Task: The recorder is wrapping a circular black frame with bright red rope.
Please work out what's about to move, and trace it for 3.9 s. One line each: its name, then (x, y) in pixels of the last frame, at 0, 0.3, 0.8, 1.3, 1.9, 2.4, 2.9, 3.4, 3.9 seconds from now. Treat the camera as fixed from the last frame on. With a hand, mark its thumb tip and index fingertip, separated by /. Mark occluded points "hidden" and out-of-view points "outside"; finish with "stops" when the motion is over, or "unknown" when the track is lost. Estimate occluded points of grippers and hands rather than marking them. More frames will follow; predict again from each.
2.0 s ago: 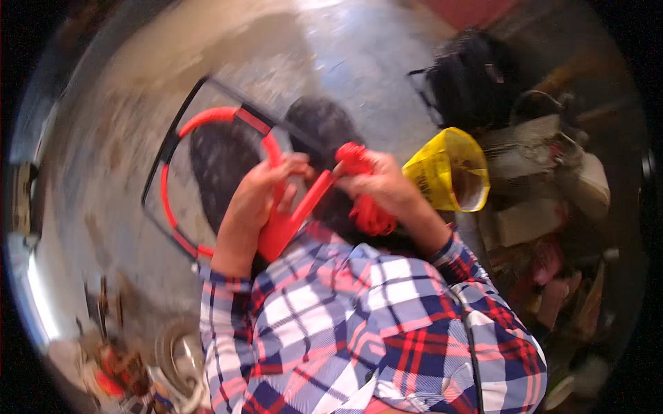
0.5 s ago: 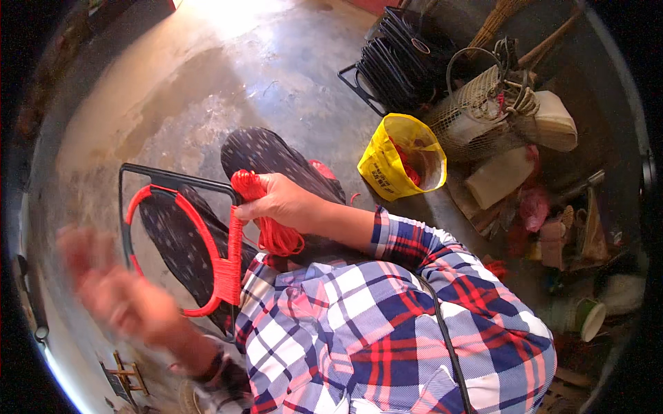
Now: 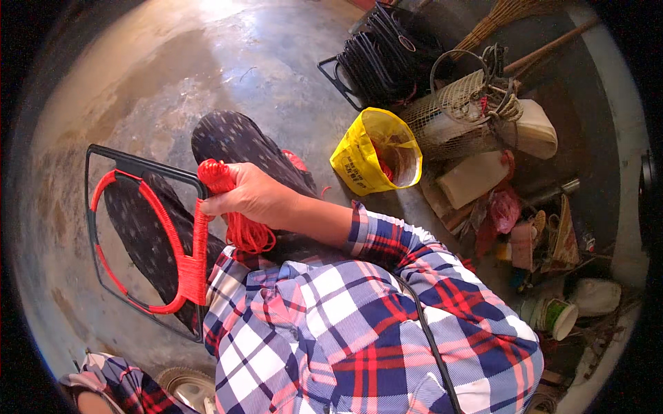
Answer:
black metal frame with red-wrapped ring: (147, 238) (144, 231) (142, 224) (128, 238) (134, 235) (143, 228) (149, 212) (95, 142) (200, 149)
bundle of red rope: (236, 207) (222, 193) (218, 183) (234, 187) (259, 185) (451, 104) (406, 132) (411, 139) (392, 180)
right hand: (205, 211)/(207, 202) (189, 203)/(192, 195) (189, 193)/(194, 185) (213, 184)/(207, 175) (240, 176)/(237, 170) (475, 75)/(459, 75) (421, 107)/(413, 101) (433, 132)/(420, 115) (395, 162)/(396, 147)

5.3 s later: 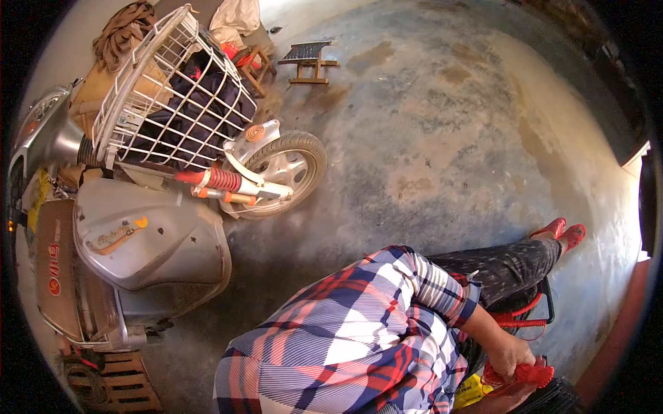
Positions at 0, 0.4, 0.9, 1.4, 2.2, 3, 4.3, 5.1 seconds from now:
bundle of red rope: (520, 376) (548, 346) (564, 289) (533, 313) (547, 347) (520, 371) (522, 352) (517, 356)
left hand: (510, 384)/(521, 373) (540, 358)/(555, 349) (544, 312)/(551, 313) (536, 306)/(540, 304) (540, 330)/(552, 332) (530, 314)/(532, 312) (532, 311)/(533, 309) (527, 321)/(530, 321)
right hand: (526, 369)/(535, 359) (531, 373)/(535, 357) (534, 352)/(538, 349) (526, 328)/(537, 324) (541, 343)/(559, 334) (527, 363)/(532, 358) (531, 341)/(533, 336) (528, 342)/(527, 340)

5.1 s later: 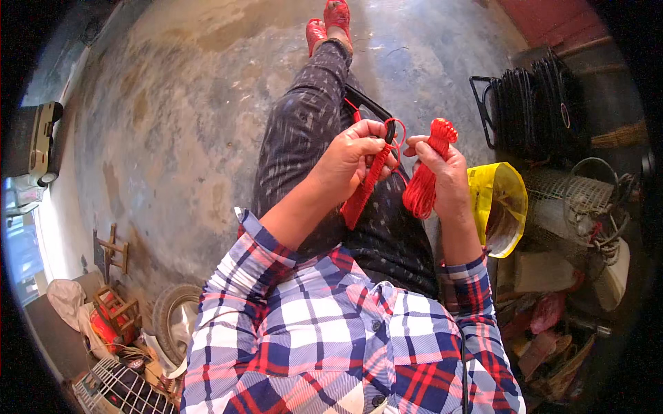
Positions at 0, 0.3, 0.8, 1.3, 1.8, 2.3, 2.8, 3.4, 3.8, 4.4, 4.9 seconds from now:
black metal frame with red-wrapped ring: (370, 166) (366, 165) (368, 162) (362, 161) (362, 161) (362, 161) (366, 161) (367, 161) (365, 161) (365, 161) (366, 127)
bundle of red rope: (429, 168) (416, 176) (427, 192) (472, 199) (518, 156) (366, 121) (564, 201) (446, 157) (400, 168) (459, 194) (459, 183)
left hand: (381, 143)/(388, 133) (386, 154)/(386, 131) (390, 150)/(390, 131) (408, 155)/(410, 121) (360, 95)/(364, 103) (340, 92)/(340, 98) (390, 111)/(384, 122) (386, 118)/(385, 128) (376, 116)/(381, 122) (380, 123)/(395, 129) (390, 166)/(382, 140)
right hand: (416, 147)/(414, 144) (399, 158)/(399, 150) (406, 179)/(412, 175) (455, 190)/(457, 177) (516, 156)/(518, 140) (384, 144)/(396, 118) (573, 191)/(567, 190) (440, 151)/(440, 144) (397, 158)/(389, 143) (454, 184)/(456, 181) (474, 170)/(450, 164)

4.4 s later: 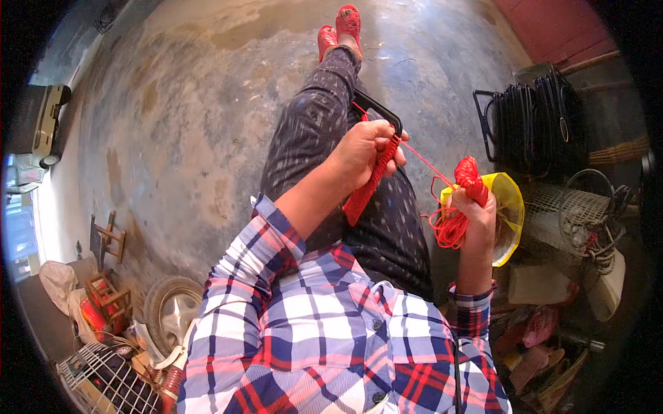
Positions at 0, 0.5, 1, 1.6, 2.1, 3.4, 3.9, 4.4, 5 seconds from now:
black metal frame with red-wrapped ring: (373, 166) (377, 133) (377, 133) (377, 133) (374, 166) (374, 167) (371, 167) (372, 167) (377, 180)
bundle of red rope: (460, 202) (460, 192) (383, 169) (386, 130) (496, 216) (556, 232) (434, 178) (420, 216) (387, 143)
left hand: (389, 130)/(403, 138) (398, 171)/(391, 146) (394, 180)/(399, 148) (370, 132)/(374, 120) (395, 149)/(395, 144) (398, 154)/(397, 150) (393, 153)/(392, 149) (400, 157)/(398, 147) (374, 118)/(378, 140)
right hand: (456, 192)/(458, 189) (475, 180)/(453, 173) (431, 192)/(388, 194) (391, 146)/(396, 121) (514, 201)/(511, 191) (573, 224)/(570, 220) (416, 167)/(425, 165) (392, 218)/(410, 206) (404, 154)/(403, 135)

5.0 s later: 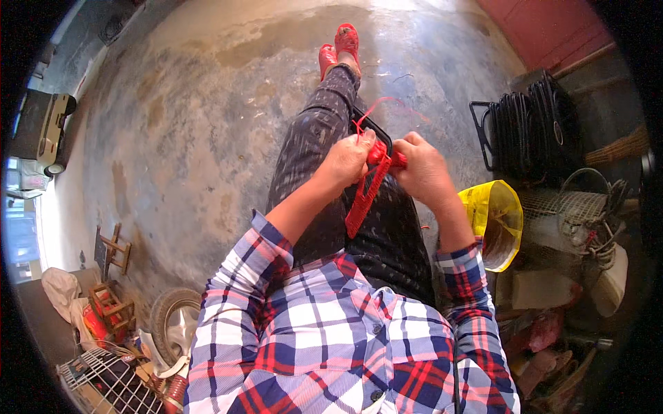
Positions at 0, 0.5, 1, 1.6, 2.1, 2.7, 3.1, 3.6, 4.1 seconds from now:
bundle of red rope: (383, 156) (426, 163) (480, 190) (481, 179) (500, 240) (424, 230) (346, 137) (393, 144) (512, 214)
left hand: (370, 132)/(374, 153) (401, 127)/(394, 143) (396, 143)/(386, 146) (384, 137)/(383, 145) (380, 145)/(379, 143) (422, 244)/(429, 207) (354, 138)/(355, 128) (372, 145)/(375, 129) (388, 153)/(388, 156)
right hand: (400, 166)/(398, 147) (421, 173)/(432, 147) (482, 166)/(471, 155) (468, 161)/(469, 160) (496, 222)/(498, 221) (438, 225)/(398, 218) (425, 150)/(414, 146) (409, 152)/(414, 142) (525, 180)/(518, 175)

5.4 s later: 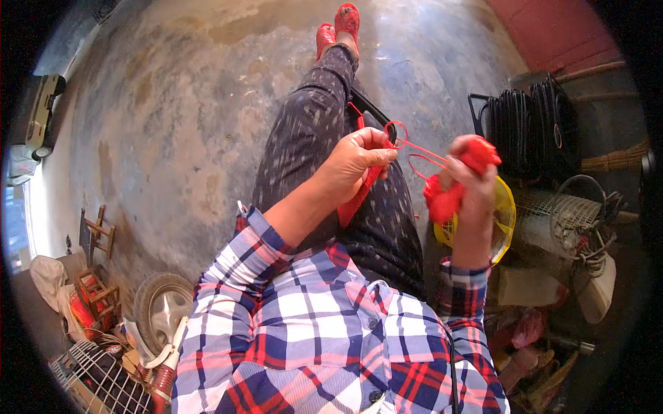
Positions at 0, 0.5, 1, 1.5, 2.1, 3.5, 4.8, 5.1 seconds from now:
black metal frame with red-wrapped ring: (366, 164) (371, 151) (370, 170) (370, 170) (368, 165) (399, 154) (364, 156) (371, 154)
bundle of red rope: (460, 179) (433, 237) (399, 144) (414, 147) (425, 170) (426, 204) (448, 124) (523, 216)
left hand: (391, 151)/(389, 142) (398, 151)/(387, 131) (368, 113)/(375, 118) (388, 105)/(394, 122) (389, 127)/(384, 128) (414, 231)/(424, 200) (392, 149)/(384, 136) (404, 151)/(397, 143)
right hand: (449, 162)/(455, 152) (425, 236)/(437, 217) (406, 149)/(408, 134) (408, 152)/(416, 128) (415, 152)/(413, 141) (425, 202)/(422, 161) (479, 143)/(474, 123) (540, 180)/(535, 186)

